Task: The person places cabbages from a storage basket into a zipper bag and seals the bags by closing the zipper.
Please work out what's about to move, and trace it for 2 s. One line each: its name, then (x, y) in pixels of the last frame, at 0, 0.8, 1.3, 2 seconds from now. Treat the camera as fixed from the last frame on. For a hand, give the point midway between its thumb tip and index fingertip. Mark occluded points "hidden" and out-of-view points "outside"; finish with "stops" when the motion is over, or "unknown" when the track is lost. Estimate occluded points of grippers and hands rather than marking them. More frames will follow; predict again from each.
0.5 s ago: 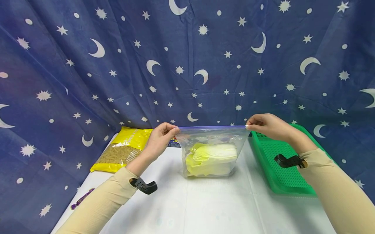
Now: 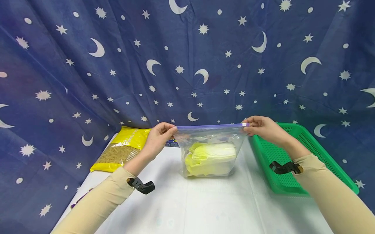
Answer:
clear zipper bag with cabbage: (211, 151) (205, 138) (207, 152) hidden
left hand: (176, 129) (173, 119) (172, 143) unknown
right hand: (243, 127) (237, 124) (240, 147) unknown

